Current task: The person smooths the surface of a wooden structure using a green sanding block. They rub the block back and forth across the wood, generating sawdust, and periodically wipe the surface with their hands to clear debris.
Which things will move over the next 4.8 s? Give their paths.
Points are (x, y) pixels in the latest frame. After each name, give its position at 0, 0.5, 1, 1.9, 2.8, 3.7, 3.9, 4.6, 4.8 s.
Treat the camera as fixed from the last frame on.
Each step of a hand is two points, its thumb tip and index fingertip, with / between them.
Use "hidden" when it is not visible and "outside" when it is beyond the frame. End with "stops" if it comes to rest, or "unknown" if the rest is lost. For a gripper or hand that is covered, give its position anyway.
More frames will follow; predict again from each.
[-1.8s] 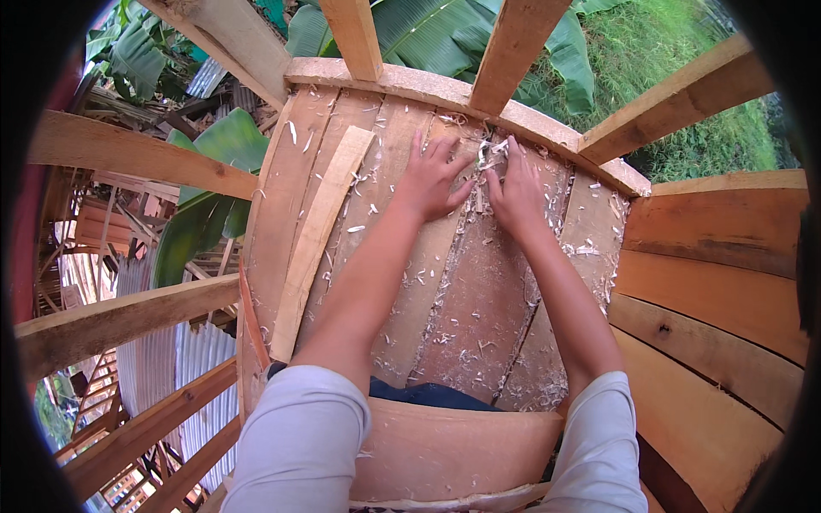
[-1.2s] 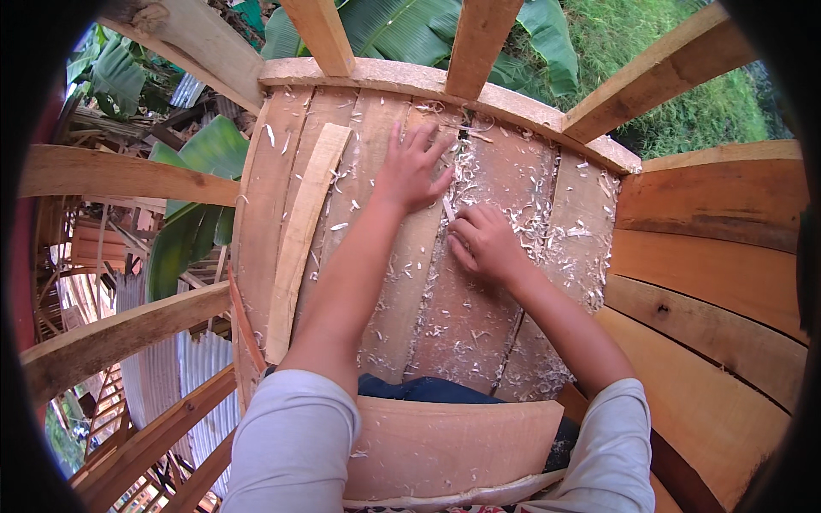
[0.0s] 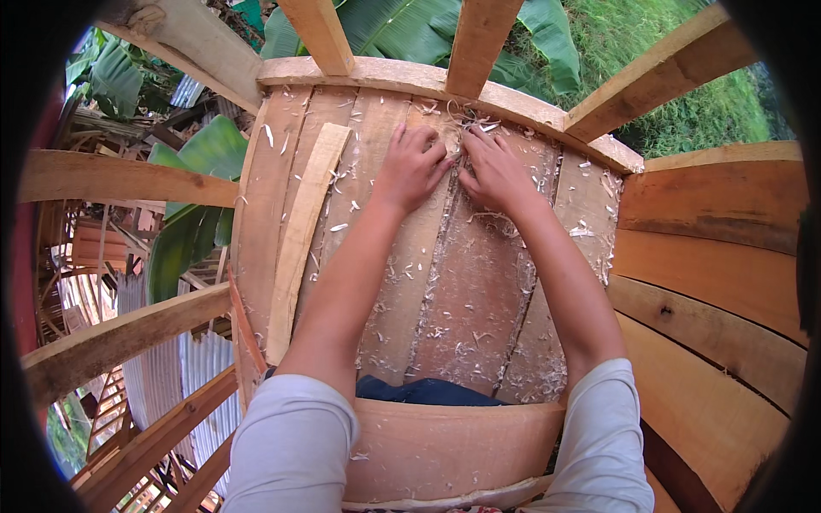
pile of wood shavings: (458, 139) (515, 226) (515, 226) (517, 226) (519, 230) (491, 247) (496, 240) (464, 178) (466, 162)
right hand: (468, 163)/(470, 139) (545, 179)/(558, 160) (544, 169)/(564, 149) (547, 205)/(571, 181) (550, 272)/(586, 251) (488, 287)/(512, 244) (516, 264)/(549, 231) (459, 222)/(463, 213) (491, 184)/(498, 183)

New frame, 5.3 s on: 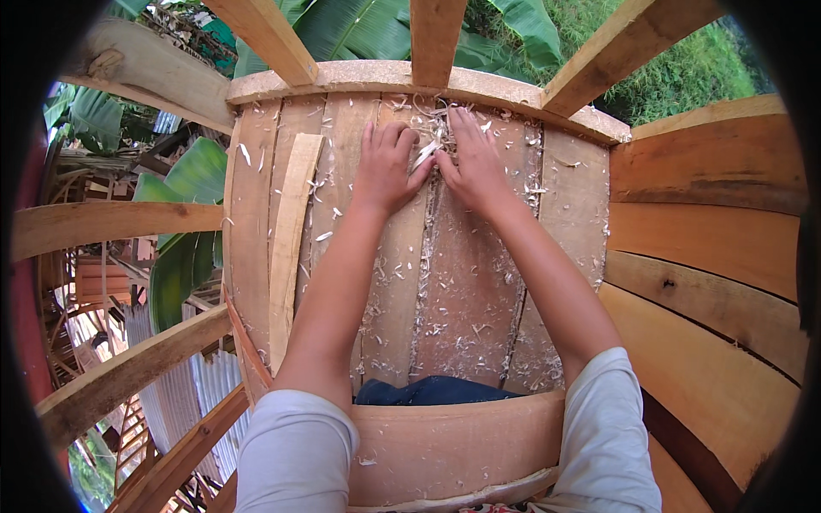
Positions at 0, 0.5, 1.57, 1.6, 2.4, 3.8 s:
pile of wood shavings: (434, 139) (448, 139) (452, 131) (448, 130) (456, 125) (456, 158)
left hand: (432, 163)/(417, 138) (436, 166)/(438, 144) (466, 148)/(443, 107) (462, 148)/(439, 108) (456, 153)/(430, 106) (466, 171)/(448, 128)
right hand: (440, 151)/(453, 113) (498, 211)/(513, 171) (500, 224)/(512, 191) stops

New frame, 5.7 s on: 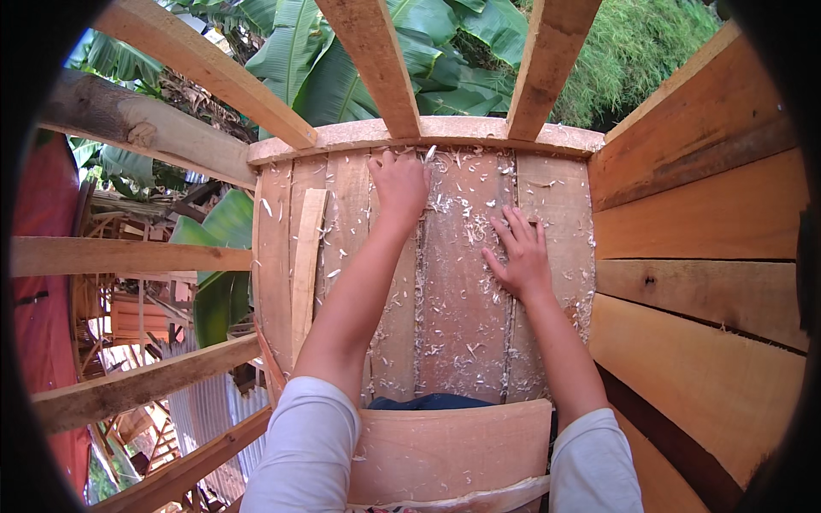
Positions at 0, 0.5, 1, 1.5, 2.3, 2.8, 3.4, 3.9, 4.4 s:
pile of wood shavings: (436, 190) (432, 198) (457, 200) (446, 202) (411, 197) (406, 196) (438, 203) stops
left hand: (427, 175)/(411, 171) (427, 169)/(418, 154) (454, 190)/(441, 161) (438, 190)/(434, 156) (490, 187)/(456, 150) (475, 190)/(460, 153) (436, 171)/(410, 145) (424, 185)/(407, 155) (427, 170)/(411, 150)

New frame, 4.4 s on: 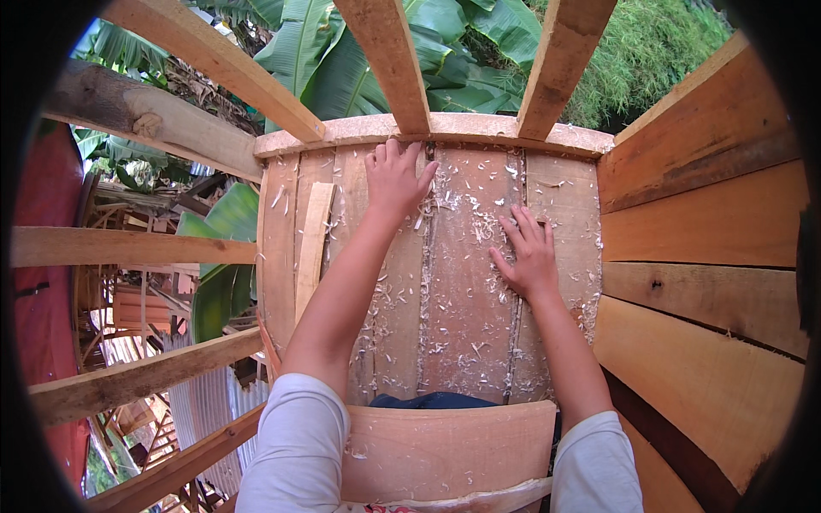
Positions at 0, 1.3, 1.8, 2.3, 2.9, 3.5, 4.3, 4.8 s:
left hand: (437, 167)/(421, 146) (433, 172)/(412, 143) (421, 172)/(414, 155) (425, 176)/(416, 148) (432, 176)/(422, 148) (415, 180)/(405, 159) (431, 179)/(430, 145) (414, 215)/(410, 181)

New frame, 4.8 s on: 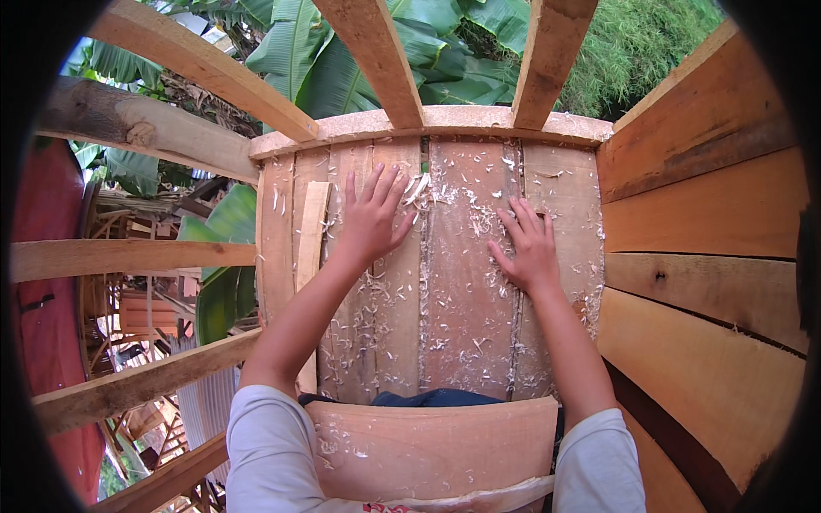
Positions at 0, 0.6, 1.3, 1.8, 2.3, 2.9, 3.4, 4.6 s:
pile of wood shavings: (423, 191) (437, 187) (444, 191) (439, 186) (449, 193) (468, 203) (453, 195) (417, 180)
left hand: (411, 211)/(405, 176) (445, 190)/(424, 158) (438, 197)/(437, 171) (425, 184)/(424, 164) (445, 193)/(437, 158) (459, 202)/(446, 162) (426, 233)/(409, 191) (431, 231)/(413, 190)
right hand: (493, 242)/(502, 209) (495, 242)/(503, 209) (494, 243)/(503, 210) (493, 242)/(502, 209) (493, 242)/(502, 209) (492, 242)/(501, 209) (467, 232)/(485, 194) (430, 191)/(424, 173)

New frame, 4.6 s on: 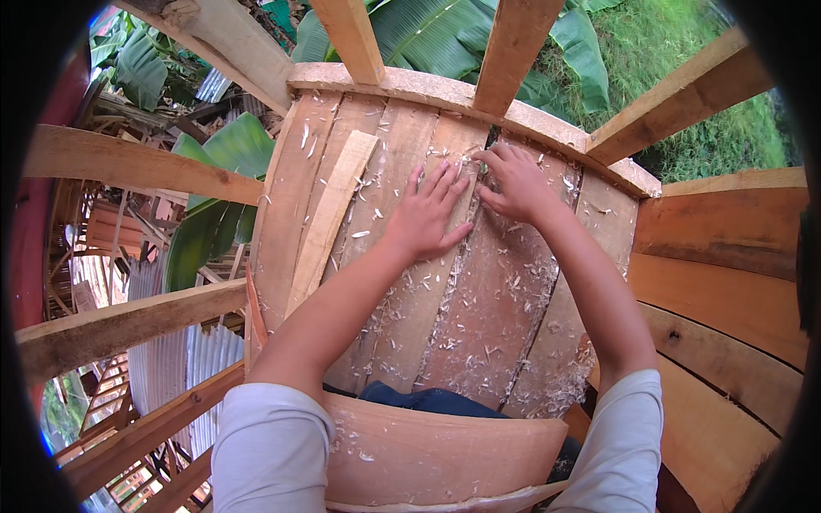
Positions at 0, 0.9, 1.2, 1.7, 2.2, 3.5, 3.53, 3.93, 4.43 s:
pile of wood shavings: (472, 167) (510, 171) (510, 171) (516, 168) (529, 162) hidden hidden hidden hidden
left hand: (469, 224)/(464, 175) (483, 217)/(476, 170) (493, 188)/(475, 142) (512, 194)/(486, 135) (512, 192)/(514, 158) (497, 170)/(489, 131) (496, 169)/(487, 131) (506, 174)/(497, 135) (433, 208)/(408, 155)
right hand: (482, 183)/(480, 162) (506, 246)/(515, 197) stops

